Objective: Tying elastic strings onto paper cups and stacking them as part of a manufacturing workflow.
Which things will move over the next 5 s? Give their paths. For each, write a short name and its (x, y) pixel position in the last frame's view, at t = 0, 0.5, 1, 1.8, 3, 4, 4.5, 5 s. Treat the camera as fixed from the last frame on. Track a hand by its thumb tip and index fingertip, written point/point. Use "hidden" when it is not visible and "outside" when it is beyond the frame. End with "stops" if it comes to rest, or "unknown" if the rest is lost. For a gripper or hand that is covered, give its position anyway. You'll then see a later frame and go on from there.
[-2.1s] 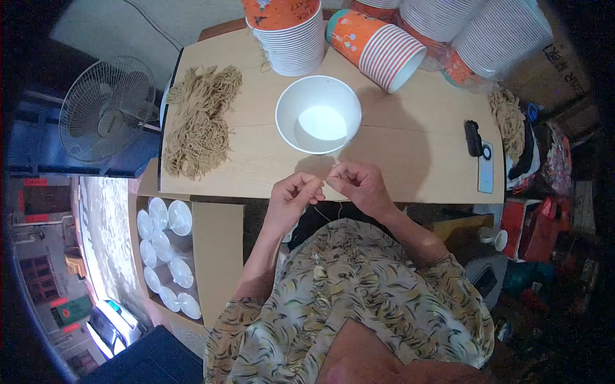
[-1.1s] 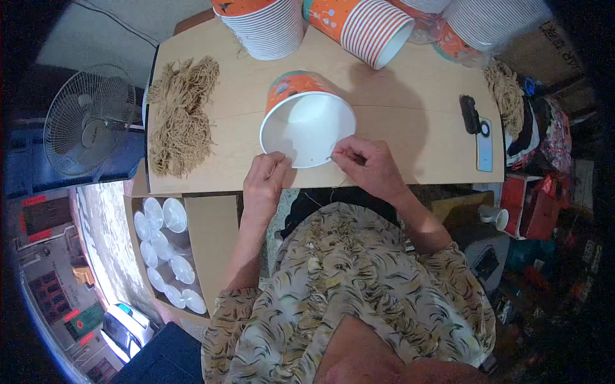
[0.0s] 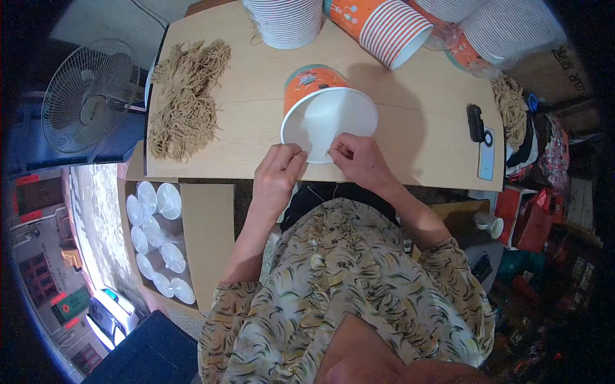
orange paper cup with white inside: (327, 114) (329, 113) (296, 83) (296, 83) (318, 112) stops
left hand: (297, 167)/(302, 154) (297, 163)/(301, 151) (290, 133)/(290, 117) (318, 146)/(320, 149) (312, 165)/(317, 152) (316, 164)/(322, 153) stops
right hand: (333, 152)/(337, 153) (333, 151)/(338, 151) (334, 129)/(333, 129) (335, 139)/(333, 139) (334, 146)/(336, 151) stops

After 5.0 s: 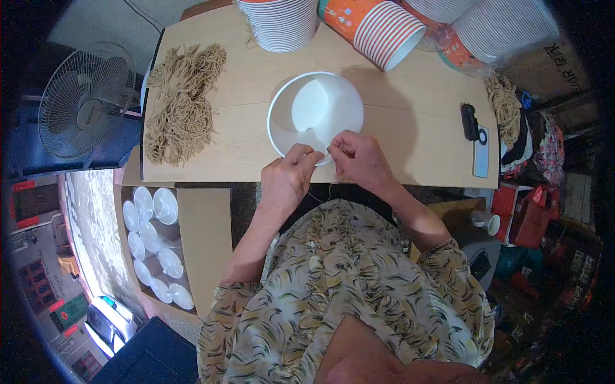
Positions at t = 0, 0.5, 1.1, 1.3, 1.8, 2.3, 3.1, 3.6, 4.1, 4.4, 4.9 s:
orange paper cup with white inside: (315, 116) (315, 114) (288, 93) (289, 91) (291, 93) (284, 89) (273, 93) stops
single tan elastic string: (327, 199) (326, 199) (330, 191) (330, 191) (331, 192) (338, 171) (334, 122) (342, 112) (342, 109) (339, 111) (327, 112)
left hand: (314, 164)/(320, 156) (310, 163)/(322, 154) (299, 125)/(304, 112) (301, 124)/(307, 111) (308, 129)/(316, 115) (297, 126)/(296, 118) (331, 107)/(332, 116) (335, 109)/(331, 124) (327, 115)/(334, 123) (327, 119)/(332, 121) (320, 123)/(322, 110)
right hand: (333, 150)/(334, 153) (331, 148)/(331, 148) (322, 127)/(323, 119) (312, 127)/(322, 119) (322, 122)/(326, 119) (331, 141)/(334, 137) (354, 124)/(352, 123) (358, 103)/(348, 107) (357, 105)/(355, 109) (351, 103)/(350, 107) (331, 109)/(330, 112)

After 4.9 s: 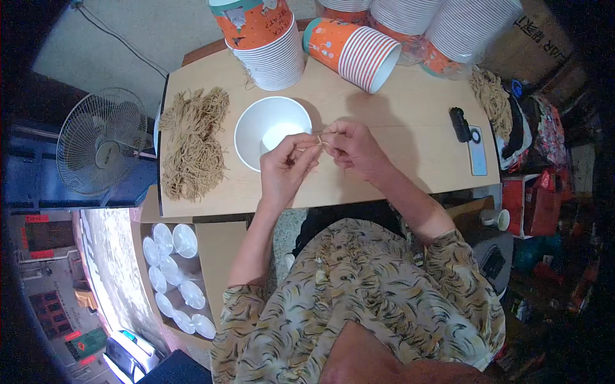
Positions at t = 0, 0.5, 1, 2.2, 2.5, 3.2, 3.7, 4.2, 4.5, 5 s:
single tan elastic string: (321, 140) (312, 145) (317, 145) (324, 148) stops
left hand: (316, 150)/(316, 139) (305, 148)/(307, 144) (311, 145)/(313, 145) (322, 152)/(322, 148) (321, 153)/(322, 149) (320, 158)/(319, 154) (319, 157)/(317, 155) (321, 158)/(319, 155) stops
right hand: (324, 137)/(324, 139) (323, 137)/(320, 136) (322, 155)/(323, 146) (330, 144)/(330, 148) (333, 138)/(333, 141) (327, 156)/(325, 154) (333, 143)/(329, 148) (333, 149)/(333, 153) (333, 144)/(330, 150) (330, 148)/(331, 151)

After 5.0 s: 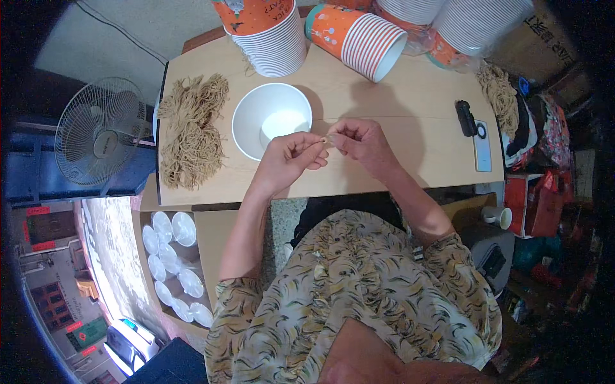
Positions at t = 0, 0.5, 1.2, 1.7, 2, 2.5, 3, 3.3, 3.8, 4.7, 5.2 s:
orange paper cup with white inside: (272, 118) (272, 118) (272, 118) (272, 118) (272, 118) (262, 116) (250, 128) stops
single tan elastic string: (326, 141) (327, 143) (334, 131) (354, 141) (366, 139) (353, 125) (324, 100) (317, 114) (320, 105) (305, 134) (308, 130)
left hand: (320, 146)/(323, 145) (319, 148)/(325, 147) (329, 146)/(329, 138) (319, 151)/(315, 147) (309, 149)/(306, 144) (282, 151)/(278, 142) (337, 159)/(341, 156) (323, 167)/(325, 163) (325, 164)/(333, 163) (322, 169)/(321, 163) (311, 169)/(309, 167)
right hand: (331, 137)/(331, 140) (331, 138)/(331, 140) (338, 132)/(338, 133) (391, 133)/(391, 137) (436, 134)/(430, 134) (415, 111)/(404, 111) (363, 102)/(354, 104) (353, 121)/(350, 119) (360, 119)/(353, 117) (327, 154)/(321, 147) (329, 163)/(330, 161)

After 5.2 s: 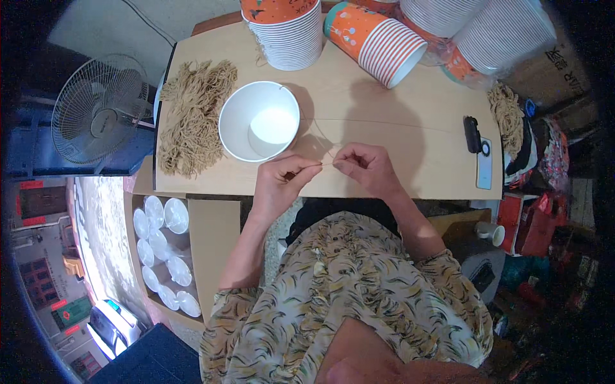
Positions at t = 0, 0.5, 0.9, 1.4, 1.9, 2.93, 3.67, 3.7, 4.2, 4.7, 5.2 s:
orange paper cup with white inside: (258, 121) (258, 121) (259, 120) (247, 136) (262, 150) (244, 137) (250, 135) (249, 134) (266, 131) stops
single tan elastic string: (318, 130) (319, 123) (308, 73) (263, 117) (273, 133) (263, 121) (274, 123) (274, 121) (274, 126) (276, 118) (278, 114)
left hand: (318, 170)/(316, 167) (312, 174)/(316, 171) (229, 153)/(232, 139) (250, 185)/(254, 172) (263, 197)/(267, 184) (259, 177)/(269, 163) (281, 173)/(285, 163) (279, 172)/(284, 164) (279, 168)/(283, 161) (277, 155)/(290, 162) (276, 160)/(289, 156)
right hand: (336, 166)/(337, 163) (340, 166)/(340, 164) (333, 62)/(336, 62) (273, 154)/(277, 155) (282, 171)/(289, 171) (291, 152)/(291, 146) (291, 180)/(291, 178) (293, 183)/(294, 180) (298, 189)/(297, 184) (287, 151)/(286, 146) (292, 140)/(292, 141)

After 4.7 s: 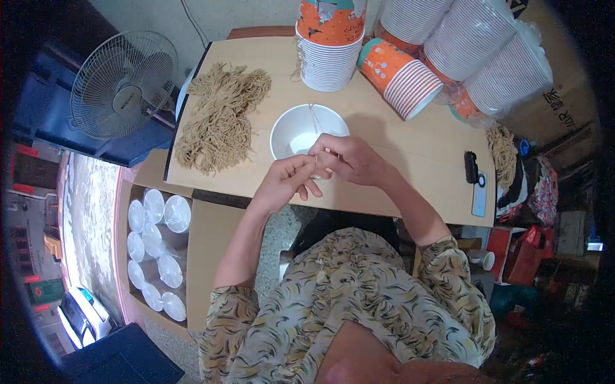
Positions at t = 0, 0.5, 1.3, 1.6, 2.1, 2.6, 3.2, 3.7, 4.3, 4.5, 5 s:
single tan elastic string: (317, 129) (319, 125) (321, 126) (323, 124) (324, 126) (327, 126) (335, 135) stops
left hand: (314, 162)/(322, 170) (310, 167)/(320, 166) (314, 165)/(314, 160) (314, 167)/(315, 160) (312, 167)/(310, 158) (312, 168)/(311, 164) (313, 164)/(311, 162) (316, 165)/(315, 160) (318, 166)/(318, 166) (319, 167)/(320, 165) (322, 172)/(323, 166)
right hand: (323, 159)/(322, 155) (329, 150)/(329, 151) (319, 151)/(318, 155) (321, 149)/(321, 155) (320, 159)/(321, 163) (324, 153)/(324, 157) (328, 175)/(328, 167) (330, 173)/(330, 168) (331, 169)/(333, 167) stops

